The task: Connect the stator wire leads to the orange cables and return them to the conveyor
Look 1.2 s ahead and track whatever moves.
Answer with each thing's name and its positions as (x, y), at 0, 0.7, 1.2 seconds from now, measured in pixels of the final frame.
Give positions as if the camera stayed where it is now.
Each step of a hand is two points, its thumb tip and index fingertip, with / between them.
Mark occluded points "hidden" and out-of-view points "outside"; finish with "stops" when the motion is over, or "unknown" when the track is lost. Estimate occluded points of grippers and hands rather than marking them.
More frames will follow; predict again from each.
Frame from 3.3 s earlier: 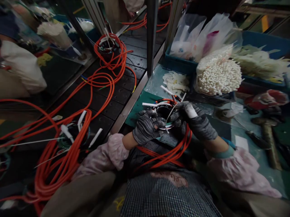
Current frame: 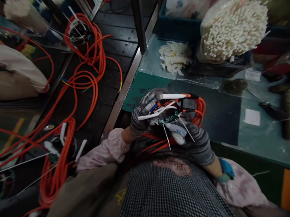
stator with orange cables and white sleeves: (169, 116) (170, 116) (186, 107)
small white glue bottle: (177, 130) (181, 128) (199, 120)
left hand: (159, 117)/(160, 98) (161, 121)/(164, 102) (182, 103)/(185, 90)
right hand: (175, 131)/(174, 122) (176, 129)/(177, 124) (190, 121)/(189, 116)

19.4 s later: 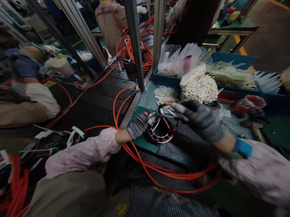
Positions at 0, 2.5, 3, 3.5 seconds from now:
left hand: (154, 116)/(152, 117) (175, 159)/(182, 167) (186, 168)/(191, 175) (229, 191)/(238, 183)

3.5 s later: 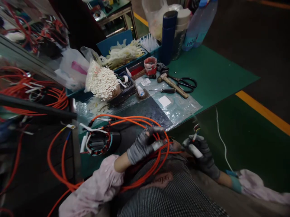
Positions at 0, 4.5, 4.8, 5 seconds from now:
stator with orange cables and white sleeves: (100, 142) (99, 141) (109, 151) (110, 153)
left hand: (162, 142)/(165, 130) (94, 151)/(89, 134) (112, 166)/(94, 143) (113, 169)/(90, 156)
right hand: (189, 145)/(190, 140) (103, 151)/(103, 145) (118, 159)/(112, 159) (121, 166)/(115, 161)

